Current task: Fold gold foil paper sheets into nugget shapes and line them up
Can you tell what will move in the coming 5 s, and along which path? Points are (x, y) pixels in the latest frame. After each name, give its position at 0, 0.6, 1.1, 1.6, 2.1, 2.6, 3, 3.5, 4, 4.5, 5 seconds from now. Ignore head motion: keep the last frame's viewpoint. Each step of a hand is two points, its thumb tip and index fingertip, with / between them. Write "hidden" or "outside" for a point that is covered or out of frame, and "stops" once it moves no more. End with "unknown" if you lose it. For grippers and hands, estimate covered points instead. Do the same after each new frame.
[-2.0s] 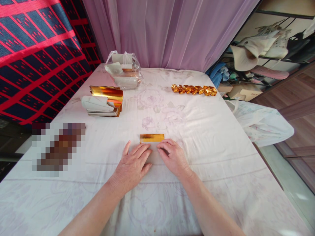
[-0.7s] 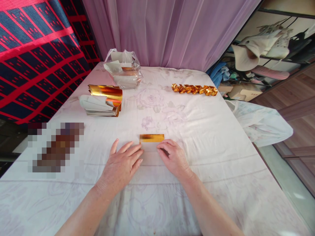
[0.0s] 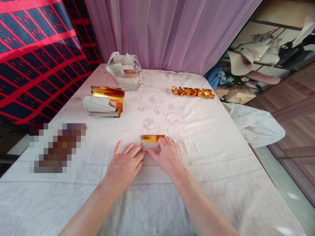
left hand: (140, 159)/(147, 153) (140, 159)/(146, 155) (144, 160)/(150, 153) (140, 158)/(145, 154) (138, 156)/(144, 153) (139, 157)/(145, 153) (138, 157)/(144, 154) (137, 152)/(138, 154) (141, 154)/(142, 141) (144, 155)/(145, 146) (141, 150)/(144, 149)
right hand: (150, 148)/(158, 147) (158, 150)/(159, 149) (156, 150)/(158, 149) (152, 149)/(158, 149) (149, 149)/(157, 148) (148, 149)/(157, 147) (157, 150)/(158, 149) (162, 148)/(159, 140) (161, 149)/(159, 142) (163, 151)/(160, 147) (164, 156)/(162, 160)

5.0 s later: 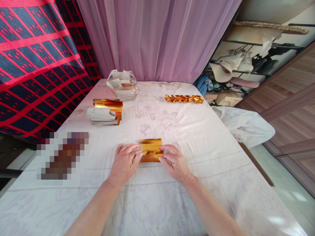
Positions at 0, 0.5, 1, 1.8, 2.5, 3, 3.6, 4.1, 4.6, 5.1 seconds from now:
gold foil paper sheet with white backing: (151, 150) (151, 151) (152, 152) (148, 148) (140, 138) (146, 146) (153, 151) stops
left hand: (140, 153)/(143, 152) (141, 158)/(142, 152) (141, 158)/(143, 152) (148, 160)/(148, 151) (138, 152)/(139, 158) (139, 153)/(139, 158) (143, 158)/(148, 152) (155, 167)/(155, 156) (152, 166)/(155, 157) (146, 157)/(149, 155)
right hand: (161, 157)/(159, 161) (163, 151)/(163, 143) (163, 148)/(161, 146) (157, 147)/(156, 150) (147, 154)/(140, 153) (160, 140)/(158, 138) (163, 144)/(163, 147) (166, 155)/(163, 145) (168, 157)/(161, 154) (164, 151)/(165, 154)

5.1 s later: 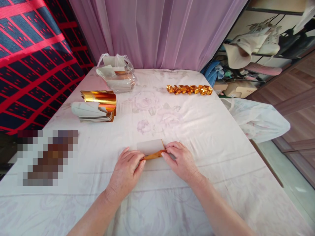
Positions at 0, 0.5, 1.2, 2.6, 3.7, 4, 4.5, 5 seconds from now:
left hand: (143, 160)/(145, 157) (152, 169)/(158, 156) (156, 172)/(155, 156) (155, 171)/(156, 156) (153, 169)/(156, 156) (154, 170)/(155, 157) (152, 168)/(155, 156) (150, 169)/(151, 155)
right hand: (163, 152)/(164, 156) (163, 150)/(166, 155) (164, 148)/(166, 152) (159, 154)/(161, 150) (160, 151)/(161, 144) (166, 150)/(163, 146) (163, 153)/(157, 151) (160, 162)/(153, 157)

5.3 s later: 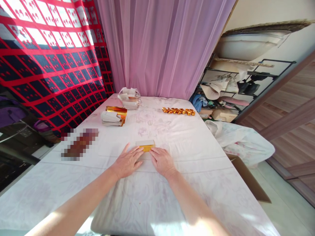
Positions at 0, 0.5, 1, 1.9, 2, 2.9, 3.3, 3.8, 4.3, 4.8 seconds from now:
left hand: (141, 162)/(144, 153) (133, 163)/(137, 154) (135, 164)/(138, 156) (136, 165)/(140, 155) (136, 164)/(140, 155) (134, 156)/(140, 152) (138, 150)/(139, 152) (141, 154)/(142, 156) (139, 156)/(141, 156) (137, 156)/(139, 157)
right hand: (152, 155)/(148, 153) (153, 156)/(149, 153) (140, 165)/(140, 152) (143, 163)/(143, 149) (140, 164)/(140, 151) (143, 154)/(141, 154) (143, 153)/(141, 153) (146, 156)/(145, 159) stops

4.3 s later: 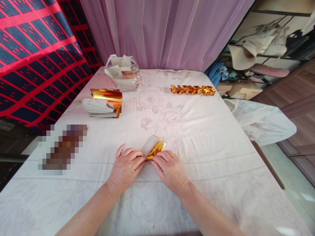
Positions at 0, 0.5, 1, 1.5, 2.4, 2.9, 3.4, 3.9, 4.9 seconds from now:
left hand: (145, 160)/(148, 159) (142, 159)/(145, 160) (143, 164)/(149, 160) stops
right hand: (153, 160)/(152, 161) (153, 156)/(154, 159) (153, 154)/(155, 158) (153, 153)/(155, 158) (152, 152)/(155, 157) (153, 153)/(155, 157) (153, 152)/(155, 156) (152, 154)/(155, 156) (158, 154)/(157, 156)

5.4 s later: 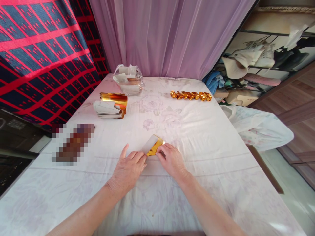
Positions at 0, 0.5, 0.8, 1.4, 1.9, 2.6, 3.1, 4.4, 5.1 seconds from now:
gold foil paper sheet with white backing: (154, 146) (154, 146) (153, 146) (155, 144) (154, 143) (152, 154) stops
left hand: (144, 162)/(147, 158) (153, 166)/(153, 156) (151, 163)/(152, 154) (152, 148)/(148, 151) (148, 147)/(146, 150) (150, 155)/(150, 150) (150, 154)/(150, 149) (154, 155)/(150, 151) (153, 154)/(150, 152)
right hand: (159, 152)/(158, 154) (162, 150)/(156, 148) (167, 149)/(156, 144) (164, 150)/(157, 144) (164, 145)/(159, 146) (161, 158)/(157, 158) (161, 155)/(160, 157) stops

